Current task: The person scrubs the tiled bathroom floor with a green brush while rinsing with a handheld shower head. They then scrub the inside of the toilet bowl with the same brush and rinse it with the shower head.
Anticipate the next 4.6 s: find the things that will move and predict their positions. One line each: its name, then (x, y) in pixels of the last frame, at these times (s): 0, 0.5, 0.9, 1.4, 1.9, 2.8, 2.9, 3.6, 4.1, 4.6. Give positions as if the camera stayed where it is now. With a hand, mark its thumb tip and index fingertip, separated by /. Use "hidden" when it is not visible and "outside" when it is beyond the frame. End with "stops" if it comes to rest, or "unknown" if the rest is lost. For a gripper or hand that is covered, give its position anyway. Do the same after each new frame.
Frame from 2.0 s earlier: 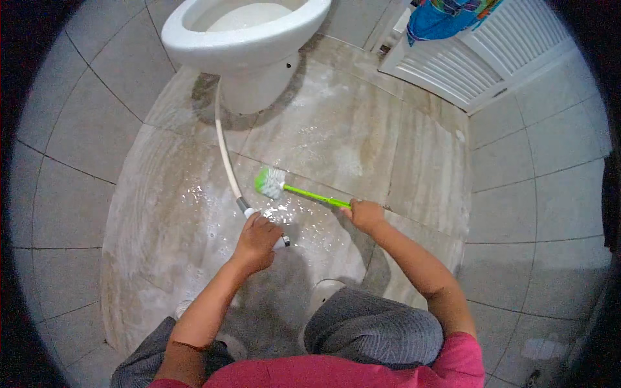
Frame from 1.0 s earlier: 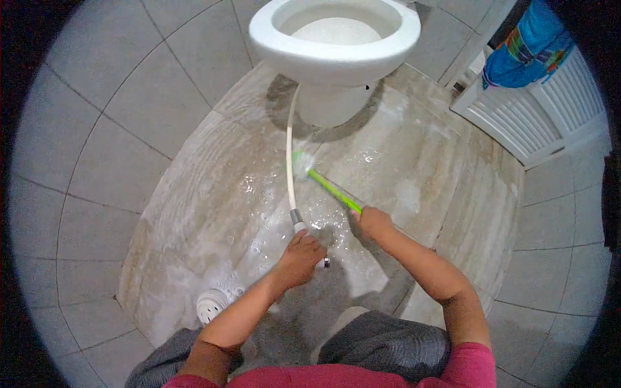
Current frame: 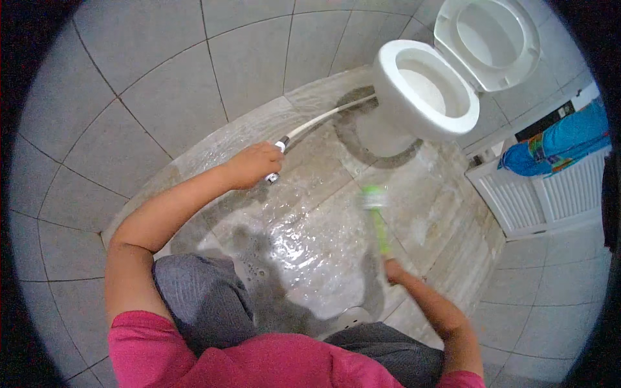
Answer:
green toilet brush: (377, 221) (385, 197) (288, 209) (249, 208) (315, 161) (396, 232) (396, 234) (397, 240) stops
white handheld shower head with hose: (277, 159) (261, 158) (266, 160) (256, 132) (226, 105) (369, 162) (345, 156) (284, 156) (280, 163) (281, 170)
left hand: (267, 171)/(274, 170) (251, 174)/(259, 173) (255, 175)/(264, 172) (244, 146)/(251, 143) (216, 118)/(225, 113) (381, 178)/(374, 170) (367, 161)/(353, 160) (269, 126)/(276, 137) (246, 142)/(271, 146) (247, 151)/(273, 154)
right hand: (376, 267)/(379, 267) (365, 229)/(367, 241) (316, 230)/(328, 235) (287, 227)/(302, 232) (309, 199)/(314, 211) (410, 269)/(412, 282) (411, 271)/(414, 281) (410, 279)/(411, 290) (408, 282)/(409, 295) (404, 284)/(406, 296)

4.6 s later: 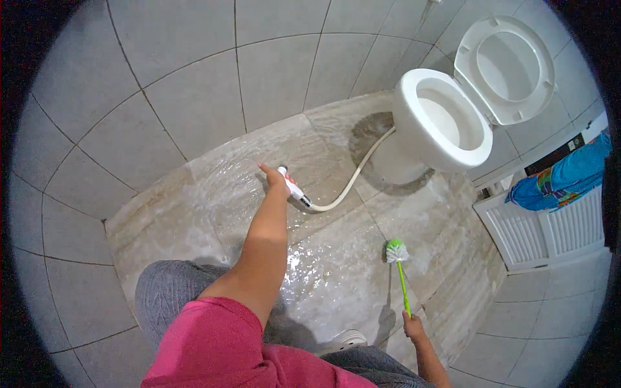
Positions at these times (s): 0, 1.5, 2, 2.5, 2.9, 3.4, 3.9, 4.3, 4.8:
white handheld shower head with hose: (293, 187) (324, 161) (298, 187) (304, 197) (311, 205) (314, 204) (315, 201) (316, 197) (313, 192)
left hand: (260, 164)/(286, 171) (332, 150)/(326, 163) (277, 160)/(293, 175) (287, 175)/(298, 184) (294, 182)/(302, 190) (301, 180)/(308, 189) (304, 176)/(310, 184) (307, 172)/(314, 183) (302, 165)/(310, 176)

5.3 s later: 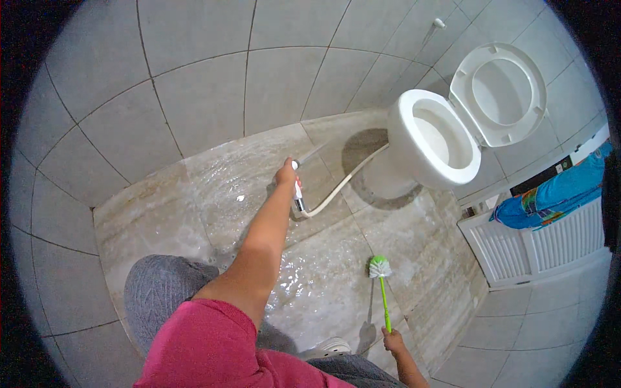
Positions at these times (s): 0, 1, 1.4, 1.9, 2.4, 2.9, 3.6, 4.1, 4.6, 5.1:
white handheld shower head with hose: (297, 185) (299, 183) (299, 183) (303, 188) (305, 187) (304, 180) (305, 167) (306, 168) (304, 170) (295, 169)
left hand: (289, 158)/(295, 169) (293, 156)/(299, 169) (295, 156)/(299, 168) (300, 160)/(304, 171) (304, 159)/(307, 171) (301, 151)/(305, 165) (306, 137)/(310, 151) (307, 138)/(310, 152) (303, 141)/(306, 154) (290, 140)/(295, 155)

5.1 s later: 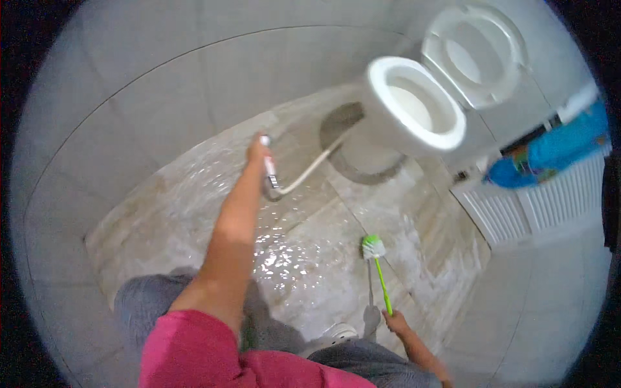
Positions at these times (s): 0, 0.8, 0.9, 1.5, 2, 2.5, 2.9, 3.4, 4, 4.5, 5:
green toilet brush: (378, 267) (372, 265) (373, 265) (355, 263) (341, 258) (364, 277) (427, 303) (438, 273) (398, 221) (361, 207) (261, 198)
white handheld shower head with hose: (269, 161) (283, 153) (295, 154) (357, 229) (353, 245) (365, 252) (360, 255) (315, 216) (262, 196) (240, 157) (237, 147)
left hand: (258, 131)/(267, 146) (290, 128)/(290, 142) (305, 136)/(300, 150) (372, 240)/(361, 232) (363, 258)/(356, 247) (369, 268)/(367, 257) (362, 271)/(363, 259) (310, 232)/(323, 219) (251, 219)/(265, 207) (230, 174)/(243, 161) (227, 161)/(238, 151)
right hand: (383, 312)/(387, 320) (377, 309)/(381, 313) (378, 308)/(381, 313) (382, 300)/(384, 303) (368, 296)/(368, 300) (380, 319)/(379, 325) (404, 321)/(398, 327) (418, 292)/(413, 298) (383, 247)/(381, 255) (356, 243)/(358, 255) (290, 227)/(300, 235)

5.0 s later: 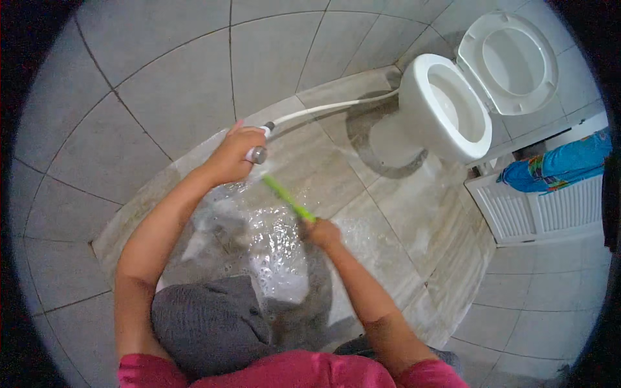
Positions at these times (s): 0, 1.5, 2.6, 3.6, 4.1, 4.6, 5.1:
green toilet brush: (277, 189) (271, 167) (406, 220) (423, 258) (401, 252) (373, 265) (409, 361)
white handheld shower head with hose: (259, 142) (238, 121) (278, 156) (364, 223) (368, 248) (374, 246) (378, 249)
left hand: (248, 158)/(261, 147) (224, 135)/(239, 124) (265, 169)/(278, 160) (358, 239)/(366, 226) (365, 267)/(373, 256) (373, 267)/(378, 255) (374, 268)/(380, 257)
right hand: (310, 222)/(318, 228) (280, 211)/(289, 220) (387, 251)/(387, 263) (417, 291)/(414, 299) (401, 290)/(397, 297) (386, 306)/(384, 312) (382, 352)/(381, 355)

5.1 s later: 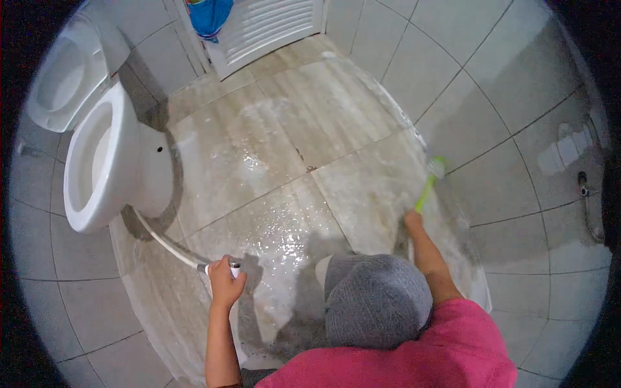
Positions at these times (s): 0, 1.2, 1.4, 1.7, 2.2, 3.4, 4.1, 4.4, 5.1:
green toilet brush: (429, 183) (246, 192) (330, 106) (228, 155) (218, 129) (238, 213) (368, 148) (305, 158) (242, 157)
left hand: (242, 275)/(232, 264) (248, 271)/(236, 261) (248, 272)/(237, 262) (253, 267)/(242, 257) (254, 272)/(242, 261) (251, 275)/(239, 263) (248, 274)/(238, 269) (250, 274)/(241, 267) (252, 279)/(242, 270)
right hand: (404, 215)/(409, 215) (293, 188)/(302, 186) (335, 136)/(343, 140) (268, 168)/(276, 167) (245, 151)/(249, 152) (281, 200)/(295, 196) (386, 184)/(392, 188) (343, 191)/(350, 192) (283, 176)/(291, 175)

